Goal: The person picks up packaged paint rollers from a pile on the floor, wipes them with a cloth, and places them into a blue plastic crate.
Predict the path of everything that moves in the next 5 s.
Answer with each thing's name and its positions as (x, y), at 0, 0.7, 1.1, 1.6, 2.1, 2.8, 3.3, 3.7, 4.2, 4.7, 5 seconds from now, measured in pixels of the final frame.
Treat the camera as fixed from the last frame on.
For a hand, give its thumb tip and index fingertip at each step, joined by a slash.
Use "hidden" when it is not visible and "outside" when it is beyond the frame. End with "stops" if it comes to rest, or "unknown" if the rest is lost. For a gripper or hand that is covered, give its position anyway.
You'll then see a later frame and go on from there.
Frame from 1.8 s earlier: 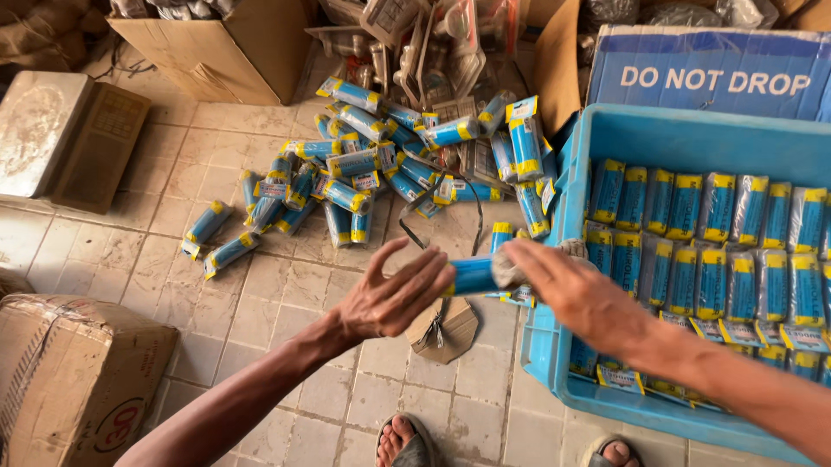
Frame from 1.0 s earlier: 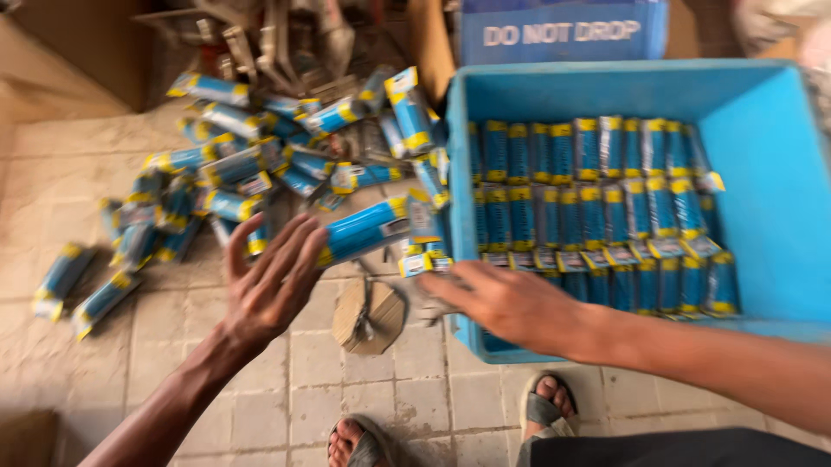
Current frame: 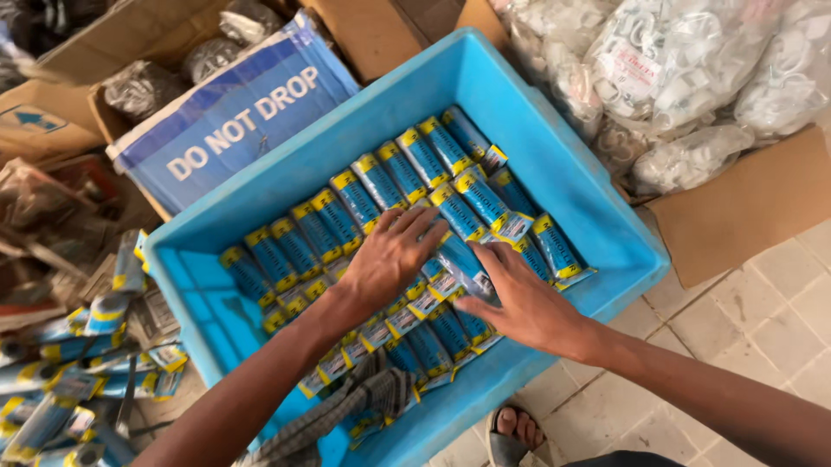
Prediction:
packaged blue paint roller: (457, 259) (496, 199) (466, 139) (453, 131) (463, 138) (463, 138) hidden hidden hidden hidden hidden
packaged blue paint roller: (60, 466) (60, 466) (60, 466) (60, 466) (60, 466) (60, 466) (60, 466) (60, 466) (86, 464) outside outside
left hand: (431, 243)/(447, 224) (487, 195)/(481, 181) (456, 161)/(446, 127) (454, 168)/(439, 133) (445, 168)/(432, 133) outside/(275, 448) outside (137, 459)/(72, 454) (129, 458)/(108, 446) outside outside
right hand: (460, 299)/(467, 242) (512, 225)/(505, 182) (472, 174)/(465, 135) (454, 165)/(450, 128) (470, 181)/(454, 151) (398, 377)/(381, 357) outside outside/(95, 455) (121, 447)/(133, 429) (121, 452)/(140, 432) outside/(190, 442)

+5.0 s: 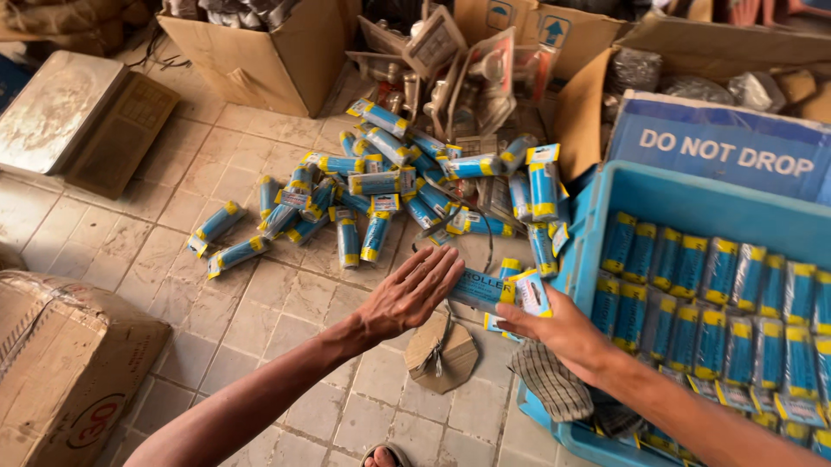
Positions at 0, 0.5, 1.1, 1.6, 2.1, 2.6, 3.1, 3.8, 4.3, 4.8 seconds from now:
striped grey cloth: (556, 383) (540, 361) (497, 261) (529, 321) (558, 327) (488, 333) (487, 345) (536, 331) (525, 356) (526, 374)
packaged blue paint roller: (491, 291) (498, 296) (494, 296) (491, 296) (500, 322) (510, 305) (498, 300) (485, 294) (521, 313) (535, 317)
left hand: (437, 287)/(463, 264) (447, 288)/(465, 264) (485, 313)/(500, 297) (447, 291)/(465, 270) (472, 324)/(497, 297) (464, 323)/(492, 286) (468, 327)/(492, 297) (433, 269)/(451, 260) (476, 305)/(489, 276) (473, 312)/(503, 297)
right hand: (495, 309)/(499, 291) (571, 398)/(559, 390) (506, 318)/(504, 280) (527, 340)/(496, 318) (479, 350)/(494, 292) (521, 336)/(534, 283) (533, 341)/(512, 298) (582, 379)/(538, 346) (542, 350)/(542, 288) (542, 323)/(531, 312)

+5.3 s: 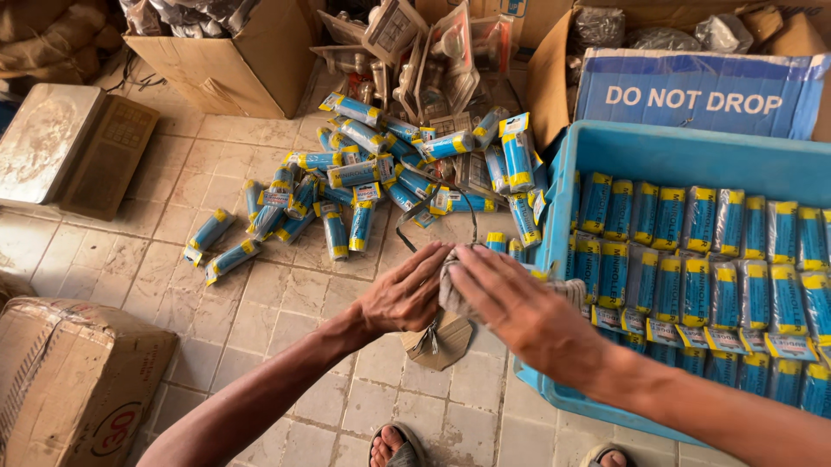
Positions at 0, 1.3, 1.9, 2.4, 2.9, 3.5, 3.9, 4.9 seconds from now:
striped grey cloth: (467, 283) (533, 259) (478, 250) (464, 253) (457, 269) (487, 302) (539, 345) (563, 366)
packaged blue paint roller: hidden (480, 268) hidden hidden hidden hidden (528, 263) (814, 328)
left hand: (441, 289)/(458, 266) (439, 283)/(454, 261) (451, 267)/(460, 255) (431, 283)/(444, 267) (442, 279)/(453, 277) (437, 275)/(457, 265) (470, 249)/(492, 231) (710, 303)/(745, 295)
right hand: (493, 303)/(452, 273) (579, 283)/(550, 250) (496, 300)/(470, 280) (499, 313)/(461, 294) (500, 327)/(460, 300) (534, 354)/(503, 331) (529, 402)/(515, 355) (699, 348)/(713, 287)

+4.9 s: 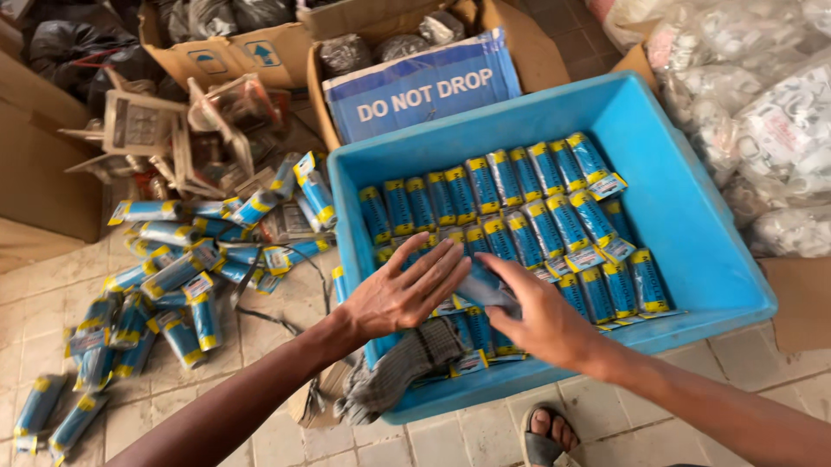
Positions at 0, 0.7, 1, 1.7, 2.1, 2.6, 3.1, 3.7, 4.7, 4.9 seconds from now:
striped grey cloth: (403, 367) (403, 367) (403, 367) (403, 367) (403, 367) (403, 367) (403, 367) (403, 367) (408, 383) (382, 399)
packaged blue paint roller: (483, 283) (646, 200) (628, 200) (618, 221) (618, 221) hidden hidden hidden hidden hidden
packaged blue paint roller: (204, 319) (204, 319) (204, 319) (204, 319) (204, 319) (204, 319) (204, 319) (211, 316) (275, 319) (270, 336)
left hand: (450, 280)/(468, 263) (595, 206)/(623, 190) (583, 213)/(606, 176) (594, 239)/(611, 208) (584, 254)/(596, 221) (364, 400)/(370, 383) (224, 354)/(218, 343) (216, 343)/(201, 321) (239, 329)/(241, 316) (242, 353)/(244, 327)
right hand: (490, 309)/(477, 253) (630, 247)/(618, 215) (607, 254)/(603, 214) (591, 269)/(588, 232) (605, 263)/(605, 228) (444, 321)/(455, 314) (281, 344)/(264, 342) (229, 316)/(210, 312) (419, 387)/(368, 397) (373, 430)/(354, 391)

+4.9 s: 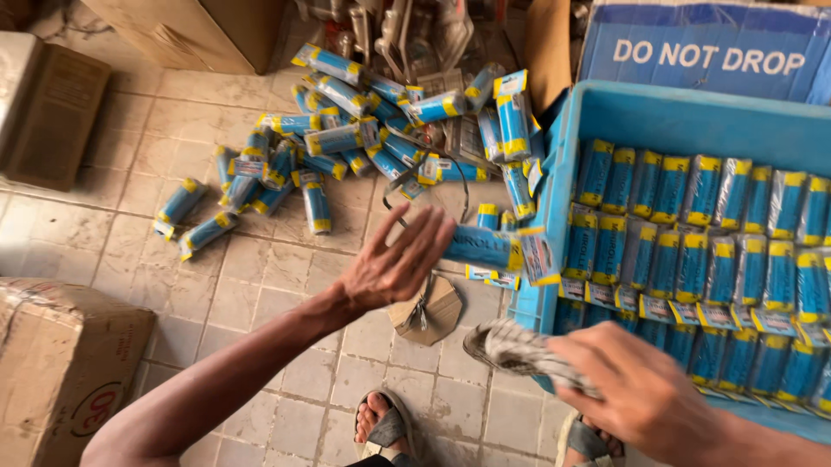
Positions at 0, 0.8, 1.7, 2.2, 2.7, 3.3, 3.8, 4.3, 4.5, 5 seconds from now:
striped grey cloth: (526, 353) (503, 222) (511, 223) (520, 227) (515, 221) (522, 269) (537, 321) (470, 231) (500, 223) (472, 227)
packaged blue paint roller: (483, 248) (459, 243) (434, 225) (435, 225) (435, 217) (482, 238) (467, 232) (458, 243) (454, 248) (446, 255)
left hand: (436, 249)/(452, 226) (412, 238)/(432, 224) (381, 216)/(404, 206) (385, 219)/(408, 206) (385, 211)/(410, 202) (435, 234)/(458, 221) (416, 221)/(440, 204) (425, 255)/(440, 247) (410, 244)/(429, 229) (416, 244)/(440, 232)
right hand: (553, 388)/(551, 343) (518, 247)/(511, 196) (547, 265)/(519, 238) (552, 270)/(526, 247) (545, 270)/(518, 257) (502, 281)/(495, 215) (515, 303)/(515, 293) (461, 293)/(429, 270) (526, 270)/(496, 254) (508, 281)/(486, 274)

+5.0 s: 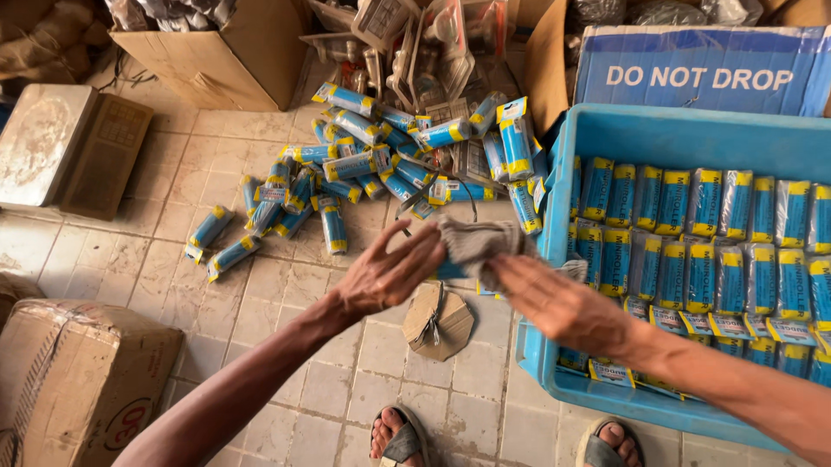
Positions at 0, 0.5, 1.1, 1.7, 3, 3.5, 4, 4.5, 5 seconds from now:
striped grey cloth: (483, 246) (488, 258) (537, 259) (579, 348) (540, 358) stops
packaged blue paint roller: (454, 269) (452, 272) (431, 230) (528, 232) (799, 316) outside outside (820, 303) (825, 307)
left hand: (427, 259)/(449, 247) (428, 266)/(450, 255) (393, 250)/(400, 219) (488, 238)/(501, 207) (798, 285)/(828, 284) outside (811, 337)/(811, 319) (793, 323)/(827, 300) (792, 324)/(823, 311)
right hand: (515, 294)/(495, 287) (522, 303)/(488, 295) (577, 306)/(544, 287) (516, 391)/(502, 343) (804, 320)/(770, 298) outside (829, 331)/outside (780, 323)/(822, 292) (805, 354)/(823, 310)

